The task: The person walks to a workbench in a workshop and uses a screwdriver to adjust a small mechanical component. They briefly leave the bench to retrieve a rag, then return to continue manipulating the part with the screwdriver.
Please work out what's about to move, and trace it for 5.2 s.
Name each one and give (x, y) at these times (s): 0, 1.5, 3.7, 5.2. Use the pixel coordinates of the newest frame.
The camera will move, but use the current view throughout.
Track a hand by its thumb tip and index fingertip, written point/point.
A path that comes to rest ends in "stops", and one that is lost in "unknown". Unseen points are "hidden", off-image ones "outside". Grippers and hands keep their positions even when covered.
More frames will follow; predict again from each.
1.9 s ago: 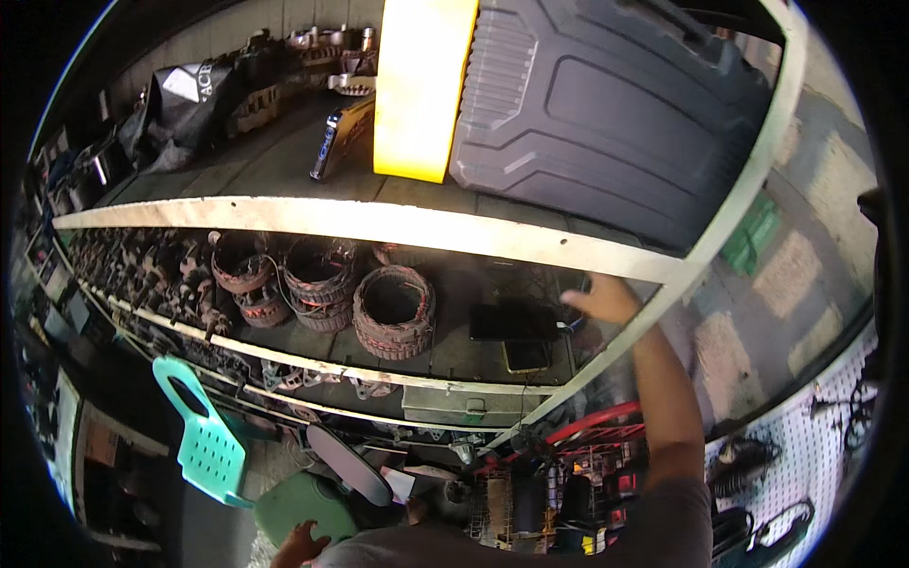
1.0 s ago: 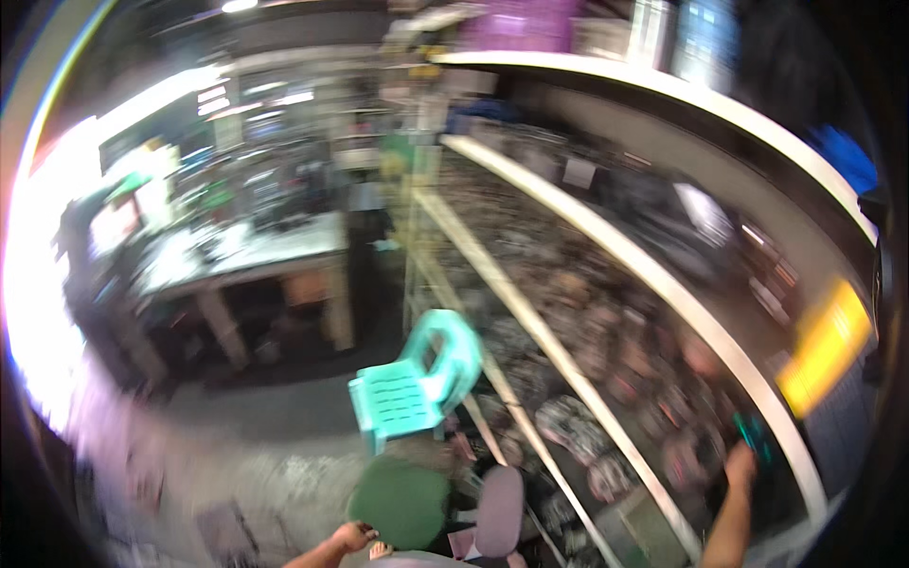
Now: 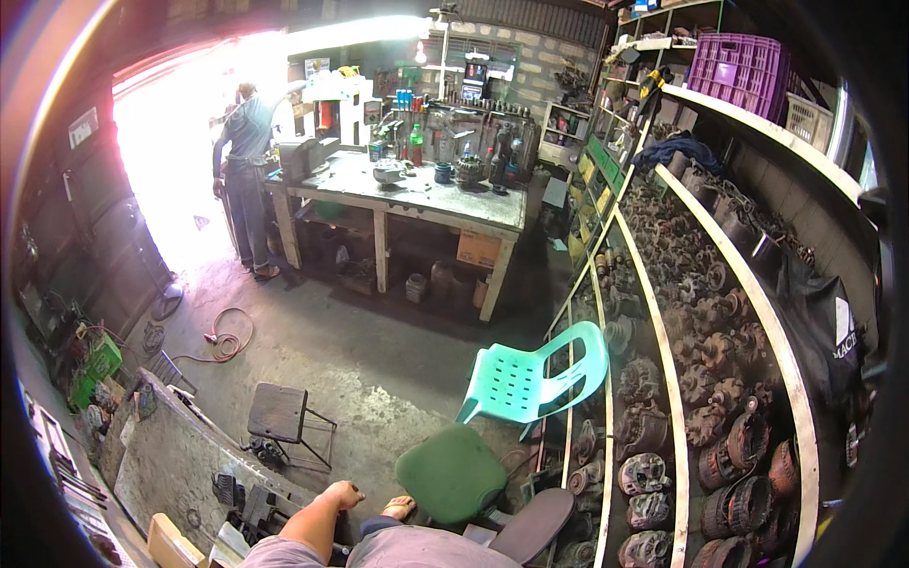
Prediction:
left hand: (366, 499)/(355, 491) (367, 514)/(356, 506) (339, 425)/(325, 426) (327, 293)/(323, 295)

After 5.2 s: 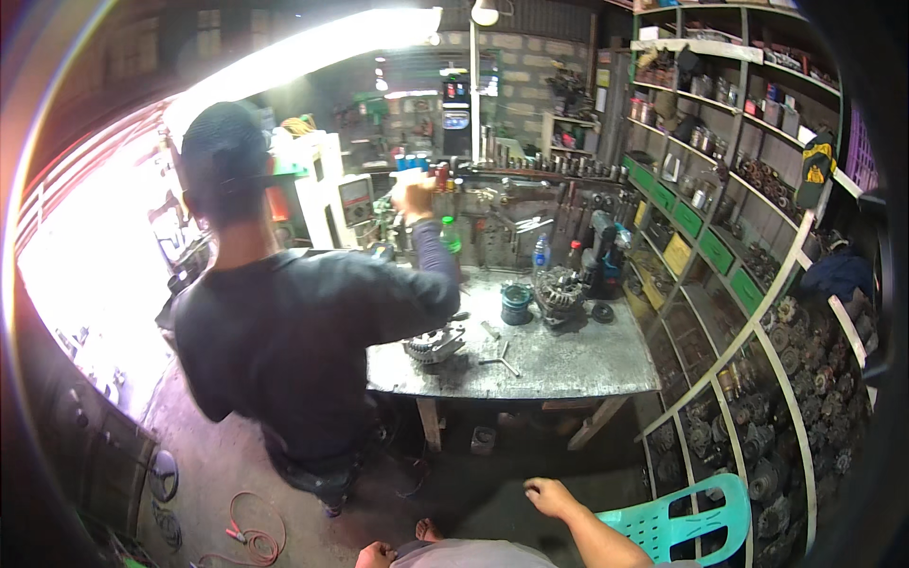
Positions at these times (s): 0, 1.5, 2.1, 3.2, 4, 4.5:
Y-shaped socket wrench: (501, 359) (457, 324) (451, 332) (426, 311) (417, 324) (462, 327)
left hand: (396, 550)/(388, 545) (421, 378)/(424, 327) (423, 373)/(429, 326) (425, 372)/(428, 325) (430, 370)/(426, 334) (428, 376)/(423, 325)
right hand: (527, 492)/(525, 484) (466, 327)/(461, 327) (453, 333)/(459, 330) (432, 319)/(434, 320) (421, 329)/(426, 328) (466, 328)/(464, 330)

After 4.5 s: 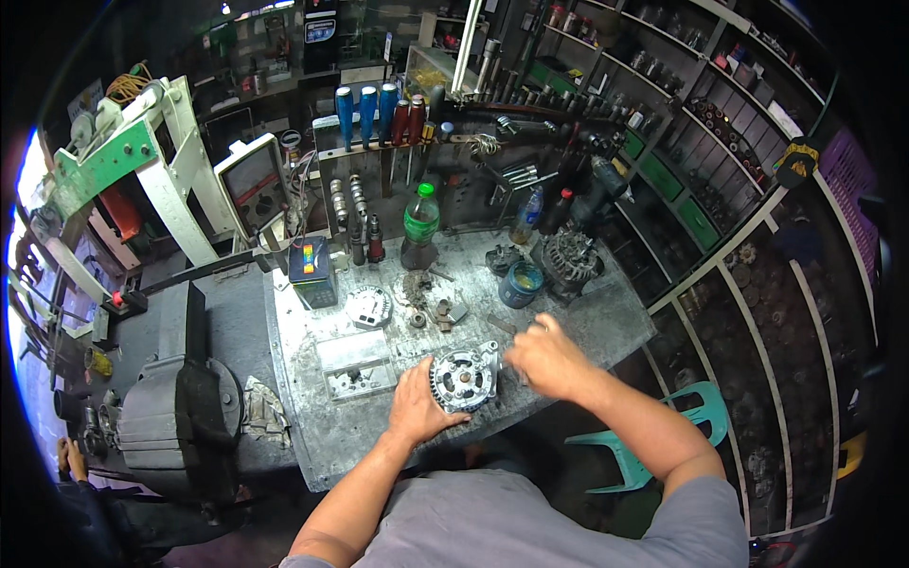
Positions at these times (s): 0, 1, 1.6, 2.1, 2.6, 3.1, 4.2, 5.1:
Y-shaped socket wrench: (517, 364) (495, 392) (547, 343) (547, 355) stops
brown finned voltage regulator: (449, 314) (449, 314) (449, 314) (449, 314) (449, 314) (449, 314) (566, 293) (457, 310)
curved brown plate: (420, 281) (420, 281) (420, 281) (420, 281) (425, 281) (429, 280) (465, 276) (465, 276)
left hand: (465, 418)/(426, 356) (467, 416)/(427, 359) (460, 419)/(416, 360) (459, 428)/(395, 390) (420, 517)/(369, 514) (367, 514)/(328, 499) (432, 433)/(378, 404) (451, 441)/(402, 409)
right hand: (521, 363)/(516, 363) (490, 395)/(502, 390) (529, 354)/(523, 341) (522, 355)/(511, 340) (415, 288)/(397, 283) (437, 285)/(431, 271) (554, 330)/(557, 298) (456, 327)/(452, 310)

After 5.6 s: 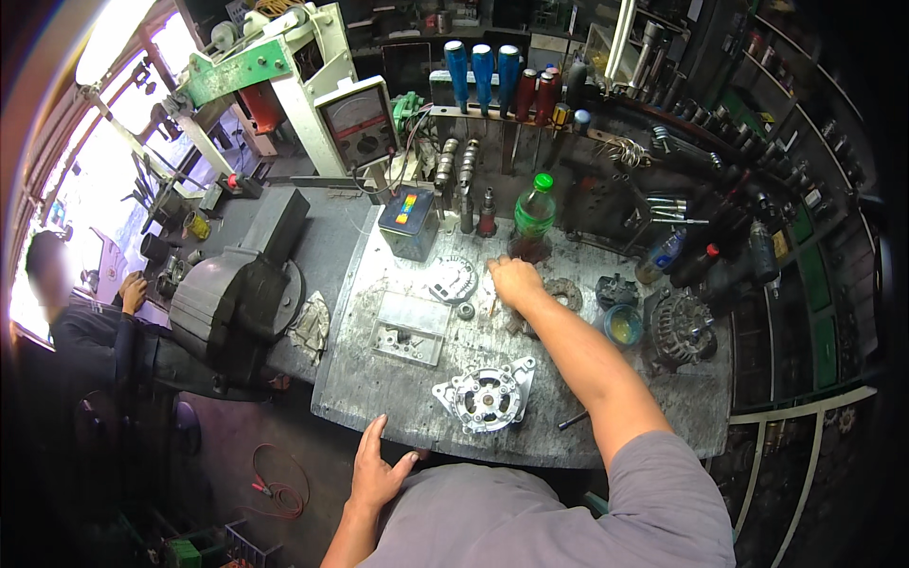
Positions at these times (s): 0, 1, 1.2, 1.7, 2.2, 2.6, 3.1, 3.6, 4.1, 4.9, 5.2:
silver rectifier plate with copper stud: (500, 291) (558, 402) (498, 404) (476, 395) (487, 390) stops
left hand: (413, 457)/(382, 417) (452, 427)/(454, 373) (454, 415)/(455, 379) (467, 415)/(463, 394) (467, 414)/(460, 397) (464, 414)/(454, 405) (466, 413)/(453, 390) (467, 404)/(458, 385) (480, 396)/(464, 364) (479, 381)/(471, 359) (474, 381)/(465, 354)
right hand: (503, 278)/(496, 266) (574, 402)/(582, 370) (516, 400)/(511, 373) (495, 396)/(491, 371) (504, 403)/(517, 369) (497, 399)/(505, 366) (504, 402)/(512, 373) (498, 377)/(509, 366) (499, 381)/(511, 365) (497, 381)/(519, 368) (533, 378)/(533, 372)

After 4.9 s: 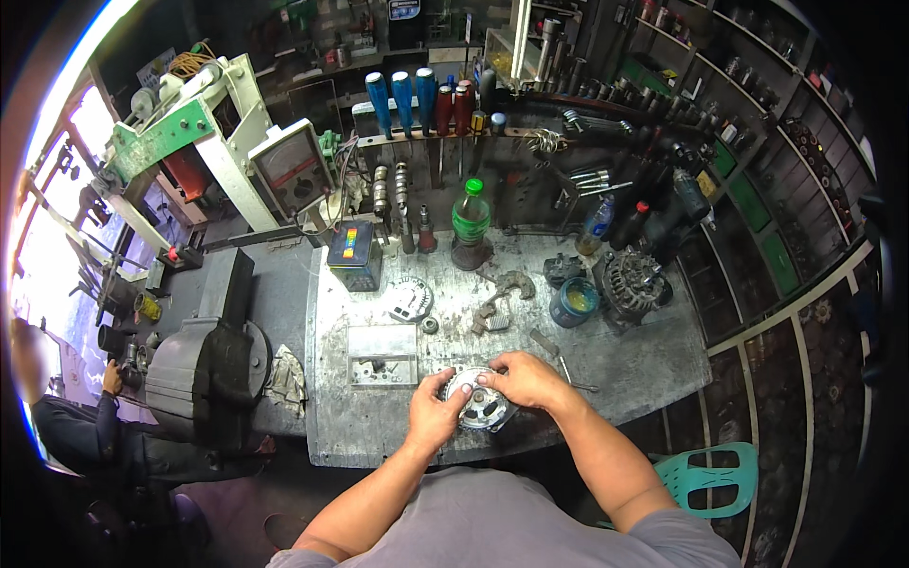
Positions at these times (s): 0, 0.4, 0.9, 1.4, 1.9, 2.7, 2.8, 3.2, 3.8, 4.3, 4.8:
blue-handled screwdriver: (425, 98) (425, 98) (425, 98) (425, 98) (425, 98) (430, 95) (432, 94) (448, 42) (551, 281) (613, 378) (567, 360)
dirty grey rag: (286, 379) (286, 379) (286, 379) (286, 379) (286, 379) (286, 379) (286, 379) (286, 379) (286, 379) (286, 372) (258, 365)
left hand: (462, 387)/(447, 369) (457, 387)/(441, 366) (454, 394)/(440, 370) (482, 410)/(475, 367) (497, 407)/(486, 362) (362, 459)/(345, 442) (363, 460)/(346, 443) (346, 448)/(330, 429) (360, 441)/(352, 418) (312, 385)/(303, 379) (234, 379)/(242, 364)
right hand: (479, 381)/(495, 364) (511, 368)/(509, 364) (504, 418)/(507, 415) (489, 448)/(505, 443) (519, 425)/(536, 415) (436, 88)/(414, 63) (433, 89)/(417, 66) (455, 19)/(454, 7) (590, 285)/(593, 255) (621, 325)/(610, 303) (555, 358)/(561, 316)

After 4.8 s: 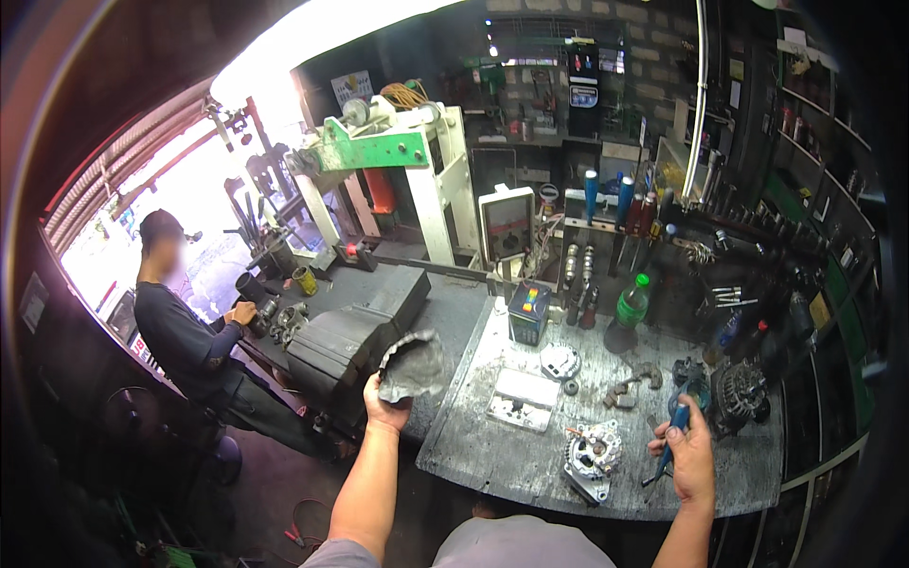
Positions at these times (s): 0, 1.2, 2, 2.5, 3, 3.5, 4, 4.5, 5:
blue-handled screwdriver: (675, 435) (601, 483) (519, 554) (377, 529) (313, 504) (319, 474) (271, 474) (251, 439) (226, 369)
dirty grey rag: (412, 366) (426, 410) (426, 410) hidden hidden hidden hidden hidden hidden
left hand: (381, 369)/(396, 360) (489, 459)/(493, 438) (430, 552)/(422, 534) (303, 563)/(292, 552) outside outside outside (196, 499)/(196, 503) (200, 392)/(203, 391)
right hand: (669, 426)/(680, 397) (598, 497)/(610, 468) outside/(511, 550) (436, 522)/(445, 511) (316, 509)/(315, 502) (321, 481)/(326, 472) (267, 481)/(277, 478) (246, 441)/(254, 440) (221, 373)/(228, 371)

